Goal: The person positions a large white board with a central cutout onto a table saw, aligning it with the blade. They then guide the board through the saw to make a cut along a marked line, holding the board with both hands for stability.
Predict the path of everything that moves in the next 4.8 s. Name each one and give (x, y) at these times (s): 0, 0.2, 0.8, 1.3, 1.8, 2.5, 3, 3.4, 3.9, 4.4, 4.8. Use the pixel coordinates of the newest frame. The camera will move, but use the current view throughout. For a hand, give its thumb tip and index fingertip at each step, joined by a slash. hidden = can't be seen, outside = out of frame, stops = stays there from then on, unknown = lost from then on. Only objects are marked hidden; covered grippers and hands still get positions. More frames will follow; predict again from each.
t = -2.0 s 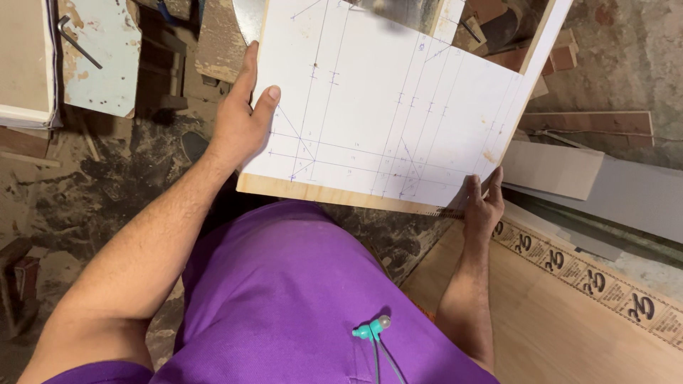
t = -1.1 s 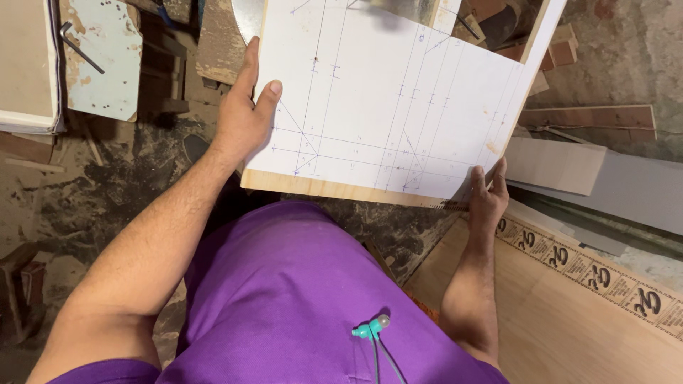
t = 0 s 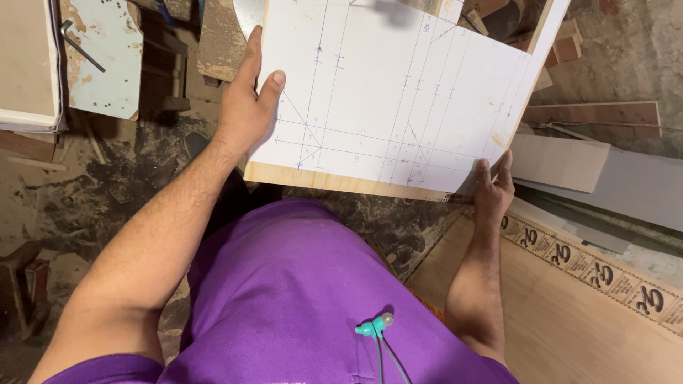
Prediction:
large white board with cutout: (394, 83) (394, 82) (394, 79) (394, 78) (395, 78) (391, 77) (394, 75) (393, 74) (393, 71) (394, 68) (397, 65)
left hand: (280, 76)/(253, 31) (280, 73)/(253, 28) (281, 72)/(252, 26) (280, 72)/(252, 27) (280, 70)/(252, 24) (279, 66)/(250, 18) (280, 66)/(253, 20) (280, 66)/(252, 19) (280, 63)/(252, 17) (282, 59)/(258, 19) (284, 54)/(256, 13)
right hand: (484, 161)/(508, 151) (483, 162)/(508, 152) (485, 159)/(509, 150) (487, 156)/(511, 147) (487, 158)/(512, 147) (482, 158)/(506, 148) (486, 156)/(510, 147) (485, 154)/(511, 144) (487, 153)/(513, 143) stops

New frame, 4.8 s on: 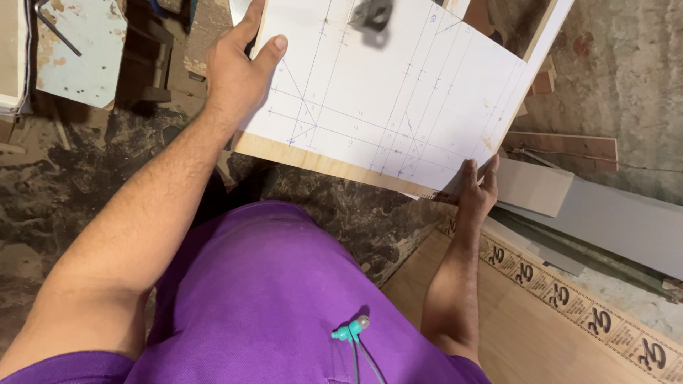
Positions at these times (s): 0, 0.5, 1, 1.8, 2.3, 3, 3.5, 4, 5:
large white board with cutout: (392, 69) (393, 65) (393, 62) (345, 133) (314, 115) (319, 93) stops
left hand: (281, 43)/outside (281, 37)/(261, 10) (279, 38)/(261, 11) (230, 134)/(219, 130) (185, 133)/(157, 99) (189, 104)/(156, 72) stops
right hand: (471, 162)/(496, 154) (473, 159)/(496, 151) (473, 155)/(496, 148) (433, 211)/(437, 210) (412, 190)/(442, 172) (415, 177)/(446, 162) stops

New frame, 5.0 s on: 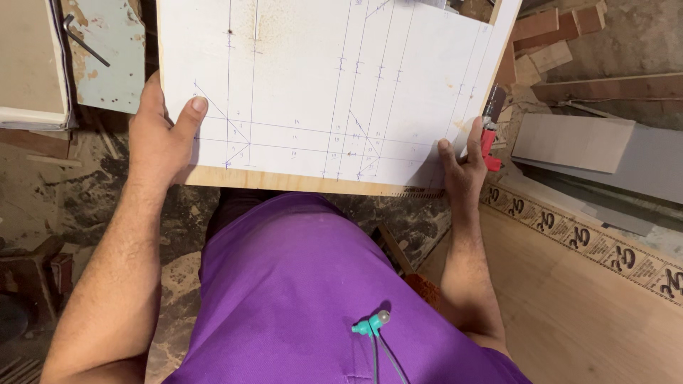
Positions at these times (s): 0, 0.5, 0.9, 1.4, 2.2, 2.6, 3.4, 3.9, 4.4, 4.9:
large white board with cutout: (330, 67) (330, 66) (331, 67) (332, 63) (331, 60) (329, 59) (331, 55) (330, 52) (331, 49) (334, 46)
left hand: (202, 99)/(170, 70) (201, 96)/(169, 67) (204, 96)/(172, 68) (203, 95)/(172, 69) (201, 92)/(169, 66) (199, 90)/(168, 64) (198, 87)/(165, 59) (199, 85)/(168, 57) (198, 81)/(168, 52) (199, 77)/(167, 47)
right hand: (441, 142)/(477, 121) (439, 143)/(477, 122) (440, 144)/(478, 120) (443, 140)/(480, 116) (442, 140)/(480, 118) (442, 139)/(481, 117) (443, 135)/(482, 112) (443, 135)/(483, 111) (445, 133)/(482, 110) (445, 130)/(485, 106)

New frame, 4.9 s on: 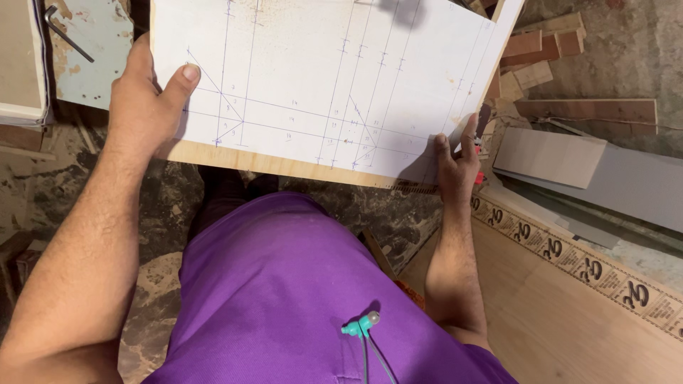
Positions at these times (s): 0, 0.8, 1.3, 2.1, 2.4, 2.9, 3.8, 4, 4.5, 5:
large white board with cutout: (332, 48) (330, 43) (332, 41) (334, 34) (337, 31) (339, 26) (326, 72) (322, 98) (309, 86) (310, 81)
left hand: (194, 70)/(161, 37) (191, 63)/(159, 31) (194, 61)/(162, 31) (192, 51)/(160, 19) (197, 52)/(168, 23) (197, 46)/(166, 17) (195, 97)/(165, 70) (194, 121)/(165, 91) (180, 129)/(162, 110) (176, 114)/(149, 110)
right hand: (436, 136)/(475, 115) (437, 135)/(474, 114) (437, 131)/(476, 110) (442, 127)/(478, 106) (445, 123)/(481, 102) (447, 119)/(483, 97) (431, 153)/(466, 131) (425, 171)/(461, 150) (419, 166)/(453, 144) (420, 161)/(455, 139)

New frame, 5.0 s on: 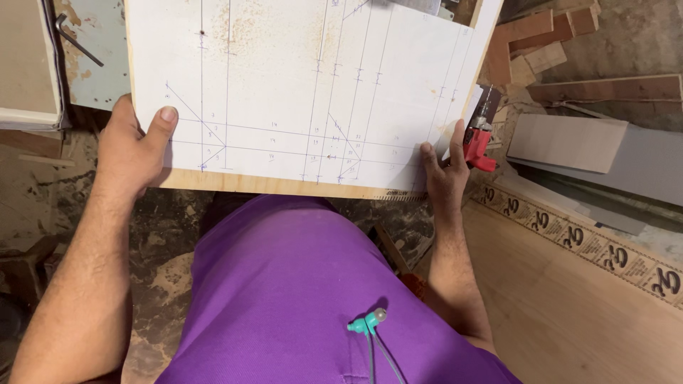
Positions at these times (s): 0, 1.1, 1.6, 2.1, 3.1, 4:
large white board with cutout: (306, 68) (307, 65) (310, 66) (310, 65) (312, 58) (313, 54)
left hand: (173, 108)/(150, 106) (171, 102)/(149, 97) (174, 104)/(149, 101) (173, 103)/(147, 100) (171, 97)/(146, 98) (172, 94)/(150, 96)

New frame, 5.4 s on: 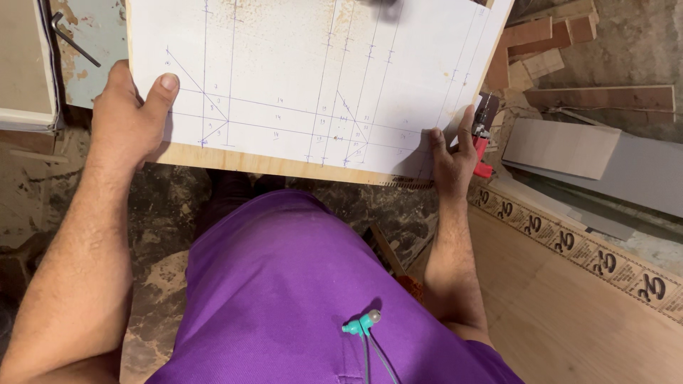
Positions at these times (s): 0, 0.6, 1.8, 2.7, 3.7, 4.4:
large white board with cutout: (317, 43) (315, 38) (314, 30) (315, 23) (318, 17) (303, 89)
left hand: (172, 77)/(147, 76) (170, 76)/(147, 77) (167, 66)/(143, 68) (164, 55)/(139, 56) (162, 42)/(134, 41) (164, 126)/(138, 120)
right hand: (432, 130)/(472, 108) (432, 124)/(472, 100) (432, 121)/(472, 97) (433, 115)/(475, 93) (434, 109)/(476, 88) (418, 168)/(459, 152)

